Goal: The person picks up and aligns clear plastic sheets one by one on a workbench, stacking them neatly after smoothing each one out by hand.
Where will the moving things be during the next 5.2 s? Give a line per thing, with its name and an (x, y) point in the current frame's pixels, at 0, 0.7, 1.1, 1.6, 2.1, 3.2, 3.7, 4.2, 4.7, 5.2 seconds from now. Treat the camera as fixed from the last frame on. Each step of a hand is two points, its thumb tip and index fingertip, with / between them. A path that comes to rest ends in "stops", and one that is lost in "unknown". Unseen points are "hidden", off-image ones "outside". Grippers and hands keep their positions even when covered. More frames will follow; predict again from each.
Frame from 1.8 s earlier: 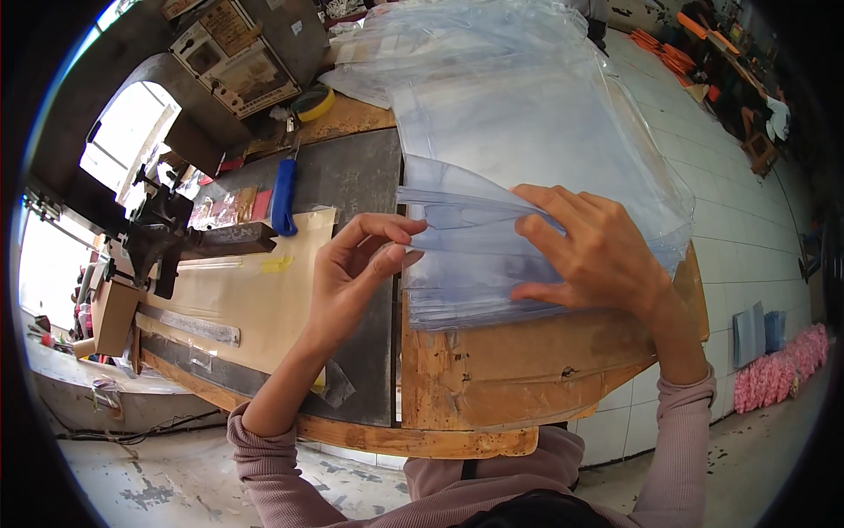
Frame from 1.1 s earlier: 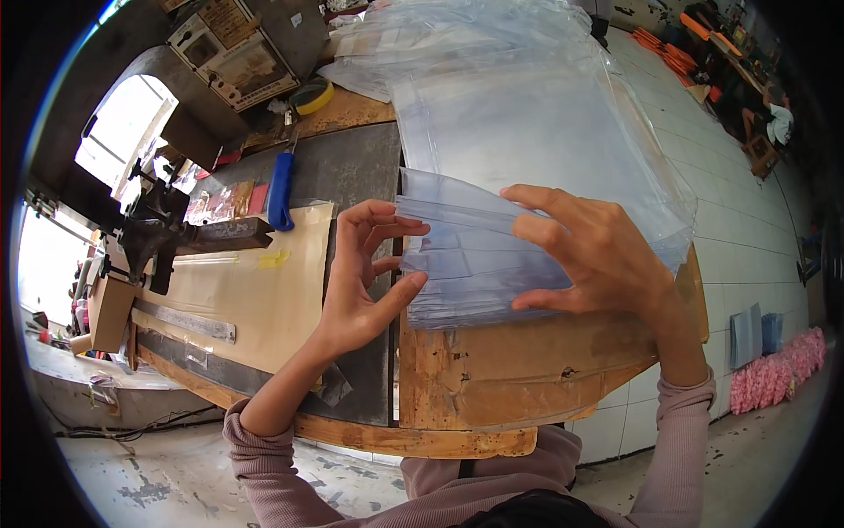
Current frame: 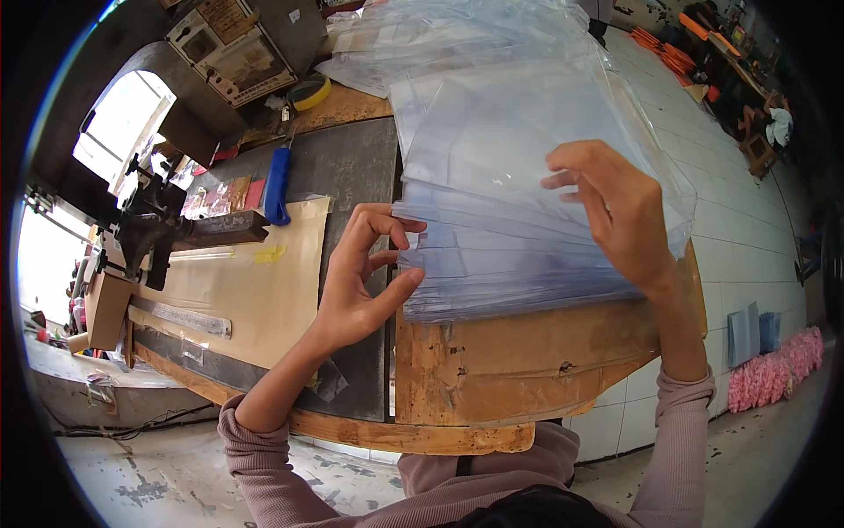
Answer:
left hand: (417, 274)/(400, 248) (417, 277)/(418, 226) (418, 277)/(419, 228) (413, 258)/(399, 215) (422, 290)/(425, 243) (429, 296)/(437, 244) (423, 291)/(436, 254) (405, 252)/(408, 234) (428, 297)/(432, 264) (403, 251)/(418, 233)
right hand: (579, 177)/(560, 164) (543, 219)/(525, 195) (541, 233)/(533, 206) (525, 250)/(505, 218) (551, 199)/(529, 187) (554, 195)/(494, 201) (536, 221)/(539, 197) (533, 222)/(513, 203) (546, 202)/(489, 204) (517, 262)/(472, 222)

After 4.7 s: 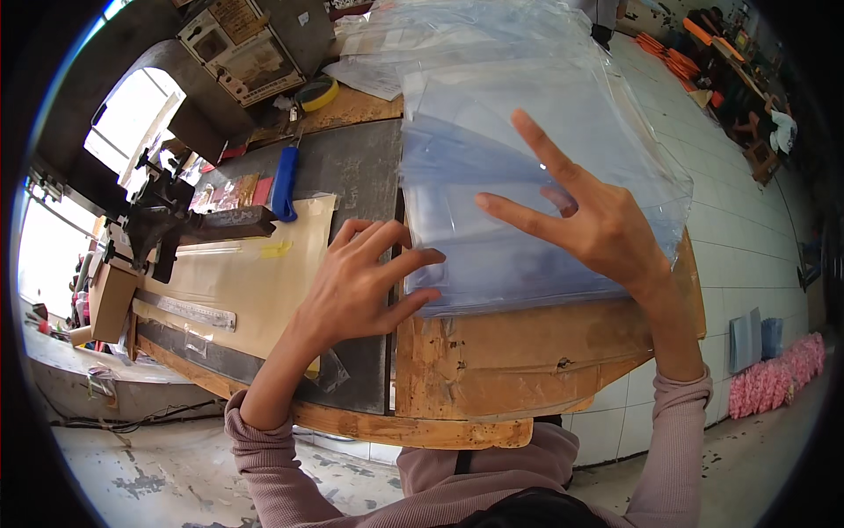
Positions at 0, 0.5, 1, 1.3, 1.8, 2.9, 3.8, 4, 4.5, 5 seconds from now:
thick stack of clear plastic sheets: (525, 165) (523, 158) (526, 160) (528, 160) (525, 159) (523, 160) (525, 159) (526, 158) (526, 168) (532, 273)
left hand: (429, 292)/(434, 260) (407, 247)/(421, 230) (423, 265)/(415, 235) (426, 300)/(439, 268) (412, 257)/(412, 234) (439, 282)/(422, 253) (427, 268)/(417, 258) (430, 265)/(415, 260) (428, 238)/(407, 224) (423, 280)/(430, 261)
right hand: (545, 201)/(489, 202) (516, 259)/(472, 218) (546, 209)/(483, 203) (542, 220)/(523, 210) (532, 224)/(506, 208) (544, 213)/(540, 209) (532, 219)/(535, 213) (523, 227)/(533, 217) (527, 230)/(522, 219) (554, 404)/(581, 401)

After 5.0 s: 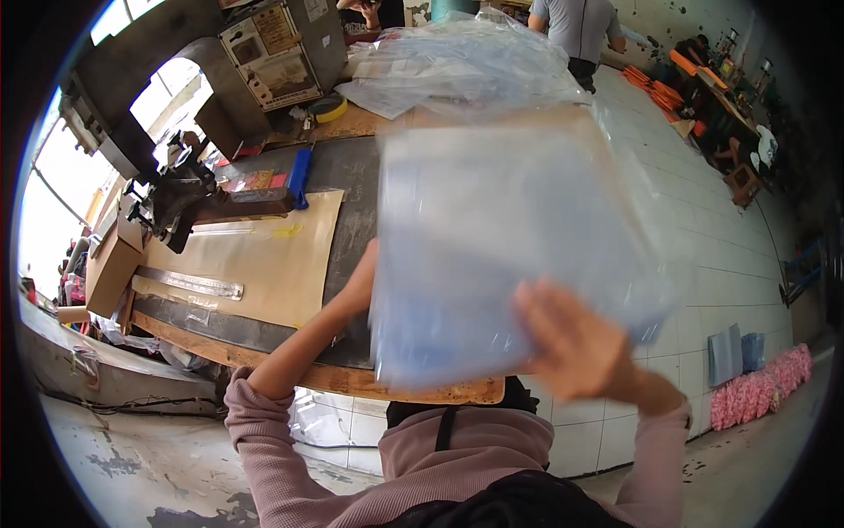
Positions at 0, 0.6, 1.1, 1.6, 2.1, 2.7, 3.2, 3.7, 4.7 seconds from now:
thick stack of clear plastic sheets: (508, 251) (519, 291) (543, 269) (510, 211) (570, 210) (599, 280) (685, 141) (623, 87) (414, 155)
thin stack of clear plastic sheets: hidden (518, 155) hidden hidden hidden (499, 205) (550, 222) stops
left hand: (419, 262)/(426, 249) (398, 272)/(408, 273) (443, 263)/(419, 220) (335, 220)/(326, 183) (427, 45)/(436, 71) (441, 184)/(421, 157) (438, 158)/(432, 132) (249, 163)/(248, 158) (283, 140)/(275, 143)
right hand: (527, 347)/(550, 346) (639, 263)/(651, 246) (660, 273)/(666, 245) (631, 288)/(653, 238) (694, 258)/(688, 238) (696, 310)/(685, 298) unknown

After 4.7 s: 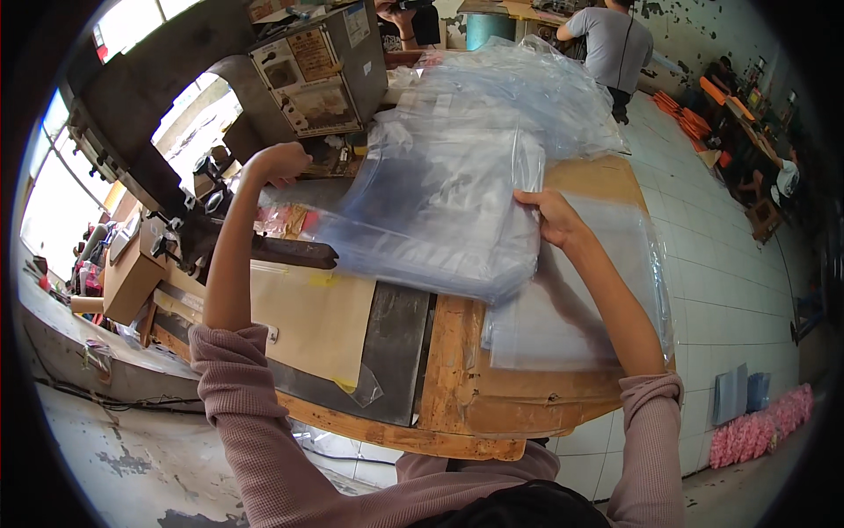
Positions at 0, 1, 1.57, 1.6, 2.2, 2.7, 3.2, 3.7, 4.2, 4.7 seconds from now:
thick stack of clear plastic sheets: (442, 205) (452, 209) (384, 141) (378, 142) (429, 184) (422, 215) (424, 220) (499, 187) (461, 181) (455, 199)
left hand: (304, 175)/(294, 177) (370, 187)/(366, 198) (287, 165)/(285, 133) (286, 171)/(284, 141) (353, 124)/(344, 138) (350, 179)/(345, 180) (342, 191)/(342, 193) (397, 149)/(398, 150) (355, 138)/(358, 135) (365, 168)/(369, 169)
right hand: (514, 190)/(507, 189) (526, 192)/(529, 174) (478, 154)/(482, 127) (472, 158)/(476, 133) (515, 170)/(511, 177) (491, 193)/(491, 195) (488, 194)/(489, 195) (598, 145)/(594, 153) (543, 162)/(539, 166) (527, 176)/(522, 179)

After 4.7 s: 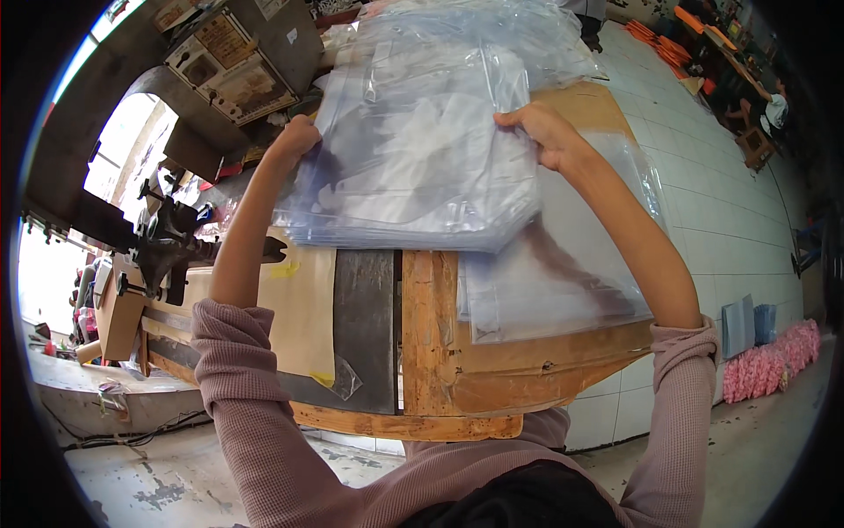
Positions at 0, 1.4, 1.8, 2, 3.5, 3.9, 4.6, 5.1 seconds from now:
thick stack of clear plastic sheets: (415, 152) (402, 199) stops
thin stack of clear plastic sheets: (561, 244) (561, 244) (572, 237) (574, 240) (620, 295) (616, 293) (609, 274) (624, 315)
left hand: (318, 138)/(323, 137) (422, 352)/(427, 309) (461, 337)/(443, 284) (458, 327)/(446, 283) (464, 316)/(434, 264) (475, 337)/(456, 275) (595, 251)/(594, 200) (558, 353)/(573, 324)
right hand: (491, 114)/(487, 118) (665, 206)/(663, 200) (654, 206)/(647, 215) (662, 200)/(653, 213) (700, 326)/(718, 263) (711, 312)/(712, 260) (699, 278)/(693, 275) (613, 377)/(625, 337)

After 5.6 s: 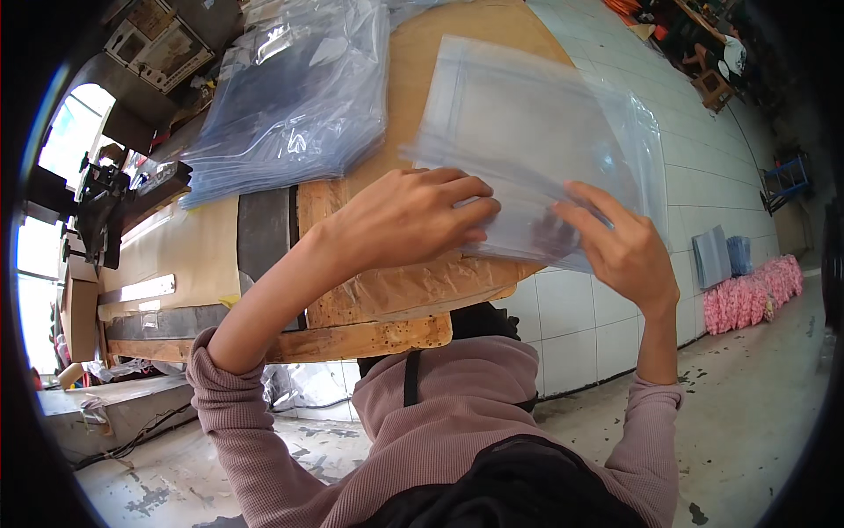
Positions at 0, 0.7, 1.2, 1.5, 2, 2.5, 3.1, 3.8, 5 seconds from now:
thin stack of clear plastic sheets: (538, 156) (534, 150) (533, 148) (533, 147) (533, 144) (527, 153) (526, 154) (542, 208) (559, 18)
left hand: (475, 233)/(492, 205) (472, 244)/(484, 210) (487, 205)/(500, 193) (476, 230)/(493, 204) (483, 179)/(491, 173) (421, 268)/(418, 243) (367, 223)/(358, 221) (468, 177)/(467, 117) (435, 19)/outside
right hand: (585, 227)/(565, 209) (585, 221)/(574, 193) (563, 231)/(581, 210) (575, 209)/(584, 199) (562, 223)/(575, 201) (565, 225)/(578, 217) (553, 250)/(533, 231) (594, 290)/(604, 281) (677, 91)/(687, 63)

